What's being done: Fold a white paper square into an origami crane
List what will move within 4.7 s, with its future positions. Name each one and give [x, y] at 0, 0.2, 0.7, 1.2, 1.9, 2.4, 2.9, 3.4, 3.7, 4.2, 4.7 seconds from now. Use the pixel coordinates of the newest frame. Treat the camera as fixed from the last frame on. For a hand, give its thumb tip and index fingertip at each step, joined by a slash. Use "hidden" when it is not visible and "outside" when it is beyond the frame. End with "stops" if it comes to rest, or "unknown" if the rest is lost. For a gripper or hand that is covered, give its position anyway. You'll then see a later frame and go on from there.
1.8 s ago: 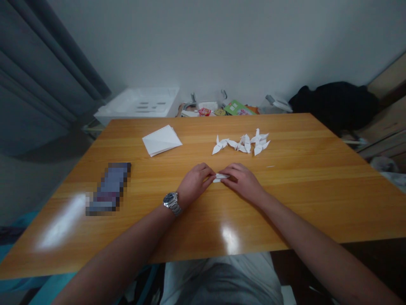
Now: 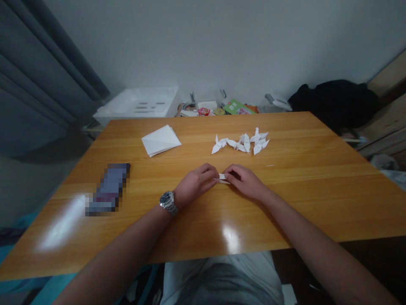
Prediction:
partly folded white paper crane: [222, 178] [220, 176] [218, 176] [217, 175] [217, 175] [215, 170] [217, 172] stops
left hand: [218, 181]/[220, 180] [215, 177]/[215, 178] [215, 178]/[214, 178] [218, 190]/[218, 179] [218, 191]/[219, 179] [219, 185]/[219, 174] [218, 182]/[222, 176] [216, 176]/[215, 167] [216, 176]/[215, 167] [217, 177]/[217, 169] [217, 177]/[216, 174]
right hand: [226, 174]/[224, 177] [222, 179]/[222, 176] [223, 176]/[222, 178] [223, 182]/[217, 175] [225, 185]/[219, 168] [228, 175]/[221, 170] [222, 175]/[221, 172] [221, 177]/[219, 169] [221, 176]/[220, 170] [222, 176]/[222, 173] [221, 177]/[221, 175]

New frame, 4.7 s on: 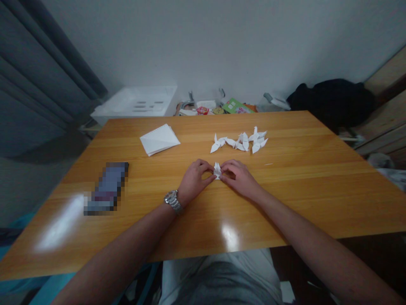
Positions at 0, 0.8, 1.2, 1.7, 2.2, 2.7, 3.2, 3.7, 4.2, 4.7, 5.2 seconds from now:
partly folded white paper crane: [218, 172] [217, 173] [218, 173] [218, 176] [217, 172] [217, 174] [217, 177] [220, 177] [218, 180] stops
left hand: [216, 176]/[215, 173] [216, 179]/[216, 179] [217, 179]/[215, 179] [215, 186]/[217, 179] [219, 187]/[219, 175] [214, 180]/[211, 179] [216, 183]/[215, 179] [215, 176]/[214, 177] [218, 181]/[218, 178] stops
right hand: [220, 176]/[220, 174] [222, 180]/[216, 178] [224, 180]/[218, 180] [225, 183]/[216, 178] [225, 182]/[217, 176] [225, 181]/[220, 180] [225, 179]/[220, 179] [225, 175]/[222, 174] [224, 175]/[220, 173] [220, 180]/[222, 173] [221, 178]/[221, 170]

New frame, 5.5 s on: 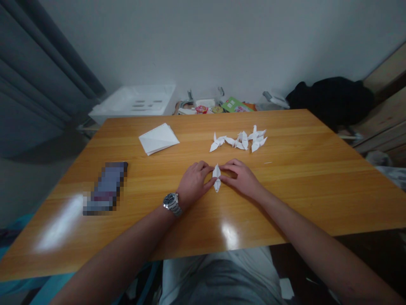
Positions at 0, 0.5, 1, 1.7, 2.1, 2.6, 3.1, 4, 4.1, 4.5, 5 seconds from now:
left hand: [216, 178]/[215, 171] [217, 178]/[216, 169] [218, 179]/[216, 170] [216, 178]/[216, 175] [217, 179]/[215, 176] [218, 180]/[216, 176] [219, 179]/[217, 178] [217, 187]/[218, 184] [217, 187]/[219, 184] [217, 189]/[219, 184] [215, 178]/[215, 174]
right hand: [220, 176]/[218, 168] [221, 176]/[219, 166] [220, 176]/[219, 172] [223, 176]/[222, 175] [222, 178]/[221, 176] [222, 177]/[223, 177] [222, 179]/[223, 179] [225, 185]/[220, 187] [226, 186]/[220, 187] [224, 184]/[222, 186] [222, 183]/[227, 177]

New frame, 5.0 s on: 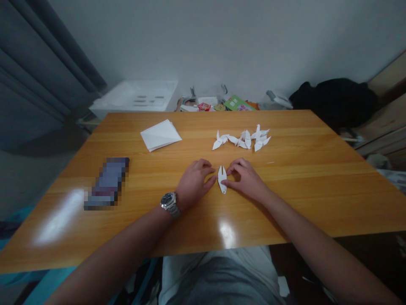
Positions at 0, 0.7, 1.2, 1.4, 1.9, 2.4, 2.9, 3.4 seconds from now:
partly folded white paper crane: [223, 180] [224, 176] [226, 183] [229, 182] [229, 182] [230, 180] stops
right hand: [224, 182]/[229, 175] [223, 178]/[224, 173] [222, 181]/[222, 182] [224, 177]/[222, 181] [225, 177]/[223, 182] [221, 178]/[222, 179] [224, 173]/[224, 174] [224, 174]/[224, 173]

